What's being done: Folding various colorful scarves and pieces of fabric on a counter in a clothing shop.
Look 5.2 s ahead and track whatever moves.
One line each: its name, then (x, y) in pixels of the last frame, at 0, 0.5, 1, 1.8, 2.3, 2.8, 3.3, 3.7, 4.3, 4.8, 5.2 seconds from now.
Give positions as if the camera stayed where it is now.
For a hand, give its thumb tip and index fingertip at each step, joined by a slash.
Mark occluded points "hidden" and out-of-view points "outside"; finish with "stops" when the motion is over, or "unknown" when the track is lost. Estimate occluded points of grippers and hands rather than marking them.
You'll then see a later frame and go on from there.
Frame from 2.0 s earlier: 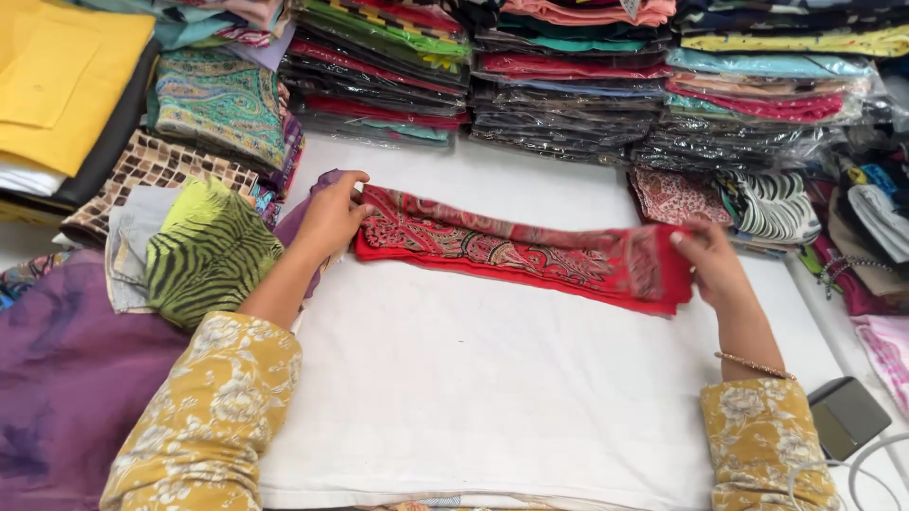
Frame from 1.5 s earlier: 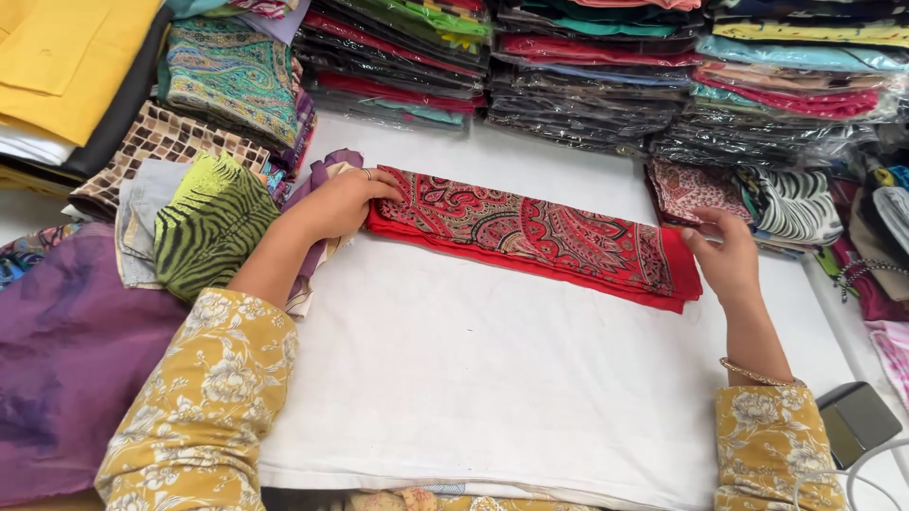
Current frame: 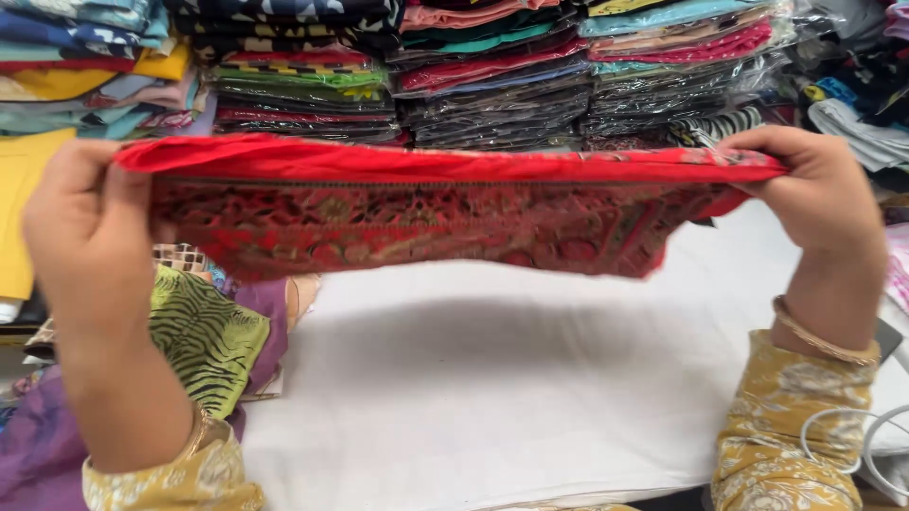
red paisley scarf: (443, 203) (450, 267) (451, 271) (442, 280) (440, 277) (460, 267) (466, 306) (460, 305) (462, 311) (457, 290) (459, 290)
left hand: (135, 153)/(146, 164) (267, 204)/(260, 199) (426, 271)/(420, 236) (407, 394)/(431, 329) (403, 371)/(423, 319) (261, 324)/(275, 313) (270, 306)/(270, 292) (306, 305)/(308, 279) (283, 307)/(283, 294) (285, 273)/(281, 265) (302, 313)/(292, 292)
right hand: (728, 173)/(717, 149) (596, 181)/(592, 158) (480, 282)/(469, 246) (619, 330)/(606, 306) (631, 272)/(622, 266) (648, 278)/(614, 267) (626, 239)/(614, 222) (604, 265)/(595, 235) (620, 268)/(614, 241) (614, 227)/(618, 217) (607, 268)/(611, 253)

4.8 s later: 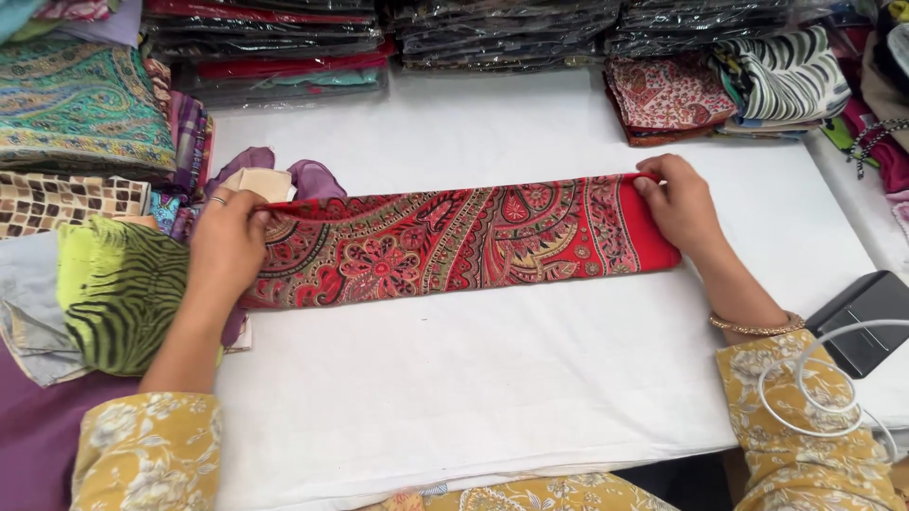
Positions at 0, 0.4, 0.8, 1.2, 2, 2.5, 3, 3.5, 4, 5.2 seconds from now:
red paisley scarf: (457, 241) (459, 241) (465, 155) (477, 232) (490, 232) (477, 215) (475, 227) (480, 229) (486, 224) (413, 229)
beige swirl-patterned scarf: (259, 186) (259, 186) (259, 186) (259, 186) (200, 201) (230, 172) (243, 176) stops
left hand: (265, 211)/(260, 202) (286, 257)/(275, 232) (238, 195)/(243, 165) (242, 250)/(271, 254) (182, 185)/(169, 166) (238, 208)/(249, 178) (287, 193)/(302, 180) (279, 236)/(309, 184) (304, 195)/(318, 179) (296, 201)/(301, 178)
right hand: (639, 181)/(645, 169) (625, 226)/(630, 209) (657, 171)/(661, 153) (691, 220)/(664, 223) (669, 192)/(682, 167) (640, 198)/(648, 159) (643, 201)/(649, 166) (647, 205)/(650, 172) (648, 203)/(650, 173) (464, 170)/(452, 132)

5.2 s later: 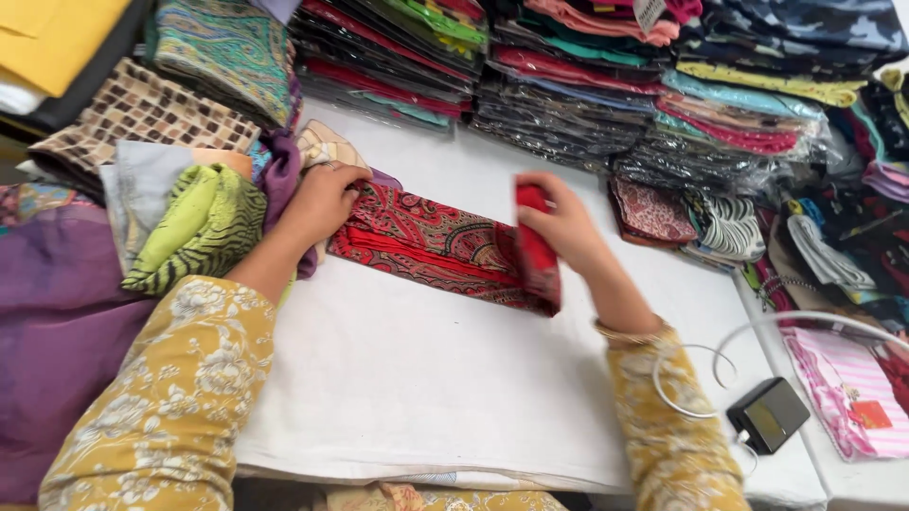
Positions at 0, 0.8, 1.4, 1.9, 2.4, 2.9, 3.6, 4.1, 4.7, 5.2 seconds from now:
red paisley scarf: (454, 248) (432, 243) (488, 244) (483, 248) (482, 246) (488, 240) (451, 246) (450, 239) (456, 242) (677, 191)
left hand: (355, 191)/(368, 174) (356, 184)/(364, 167) (384, 204)/(390, 186) (402, 248)/(412, 228) (403, 218)/(404, 209) (415, 259)/(432, 229) (414, 254)/(416, 209) (415, 253)/(420, 206) (410, 253)/(416, 214) (404, 257)/(414, 222)
right hand: (520, 213)/(519, 182) (504, 241)/(513, 243) (529, 223)/(538, 213) (448, 223)/(455, 212) (456, 201)/(452, 196) (548, 233)/(562, 221) (440, 193)/(442, 171) (444, 231)/(436, 200) (468, 220)/(473, 207) (700, 199)/(719, 188)

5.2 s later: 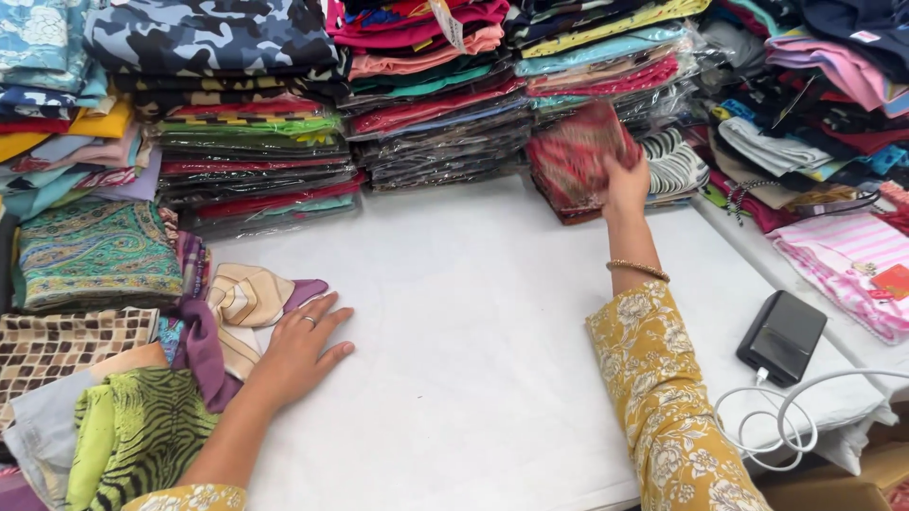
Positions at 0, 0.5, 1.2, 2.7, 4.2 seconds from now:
red paisley scarf: (582, 156) (586, 187) (585, 190) (593, 187) (593, 187)
beige swirl-patterned scarf: (247, 305) (247, 305) (247, 305) (456, 276) (388, 294)
left hand: (350, 347)/(347, 310) (350, 350)/(349, 314) (342, 345)/(343, 318) (417, 302)/(415, 260) (417, 382)/(422, 353)
right hand: (603, 155)/(615, 137) (606, 186)/(625, 175) (567, 189)/(574, 175) (479, 190)/(457, 197) (504, 353)/(479, 336)

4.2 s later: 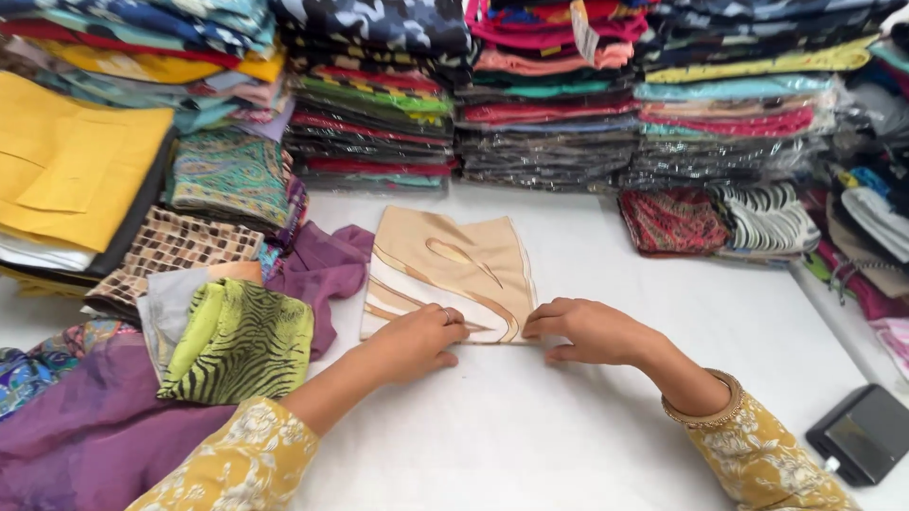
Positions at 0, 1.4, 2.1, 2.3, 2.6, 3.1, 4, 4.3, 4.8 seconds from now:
beige swirl-patterned scarf: (449, 277) (508, 299) (495, 286) (491, 285) (492, 284) (513, 230) (449, 275) (454, 279) (460, 266)
left hand: (457, 364)/(468, 339) (424, 328)/(436, 324) (434, 245)/(437, 238) (485, 297)/(482, 265) (428, 262)/(422, 237) (418, 242)/(430, 230) (407, 264)/(413, 252) (416, 257)/(421, 246) (426, 264)/(429, 253)
right hand: (547, 360)/(526, 337) (607, 332)/(600, 335) (563, 258)/(562, 243) (517, 288)/(512, 257) (548, 263)/(549, 244) (583, 246)/(582, 220) (440, 298)/(423, 294) (481, 240)/(470, 227) (480, 243)/(484, 221)

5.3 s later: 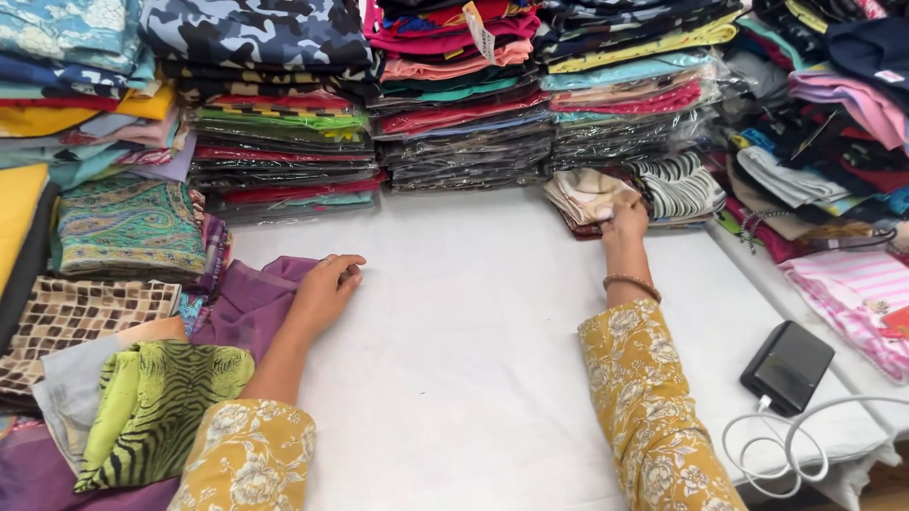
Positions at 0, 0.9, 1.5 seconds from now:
beige swirl-patterned scarf: (588, 196) (604, 201) (607, 191)
right hand: (616, 194)/(624, 189) (559, 200)/(573, 186) (562, 169)/(572, 176)

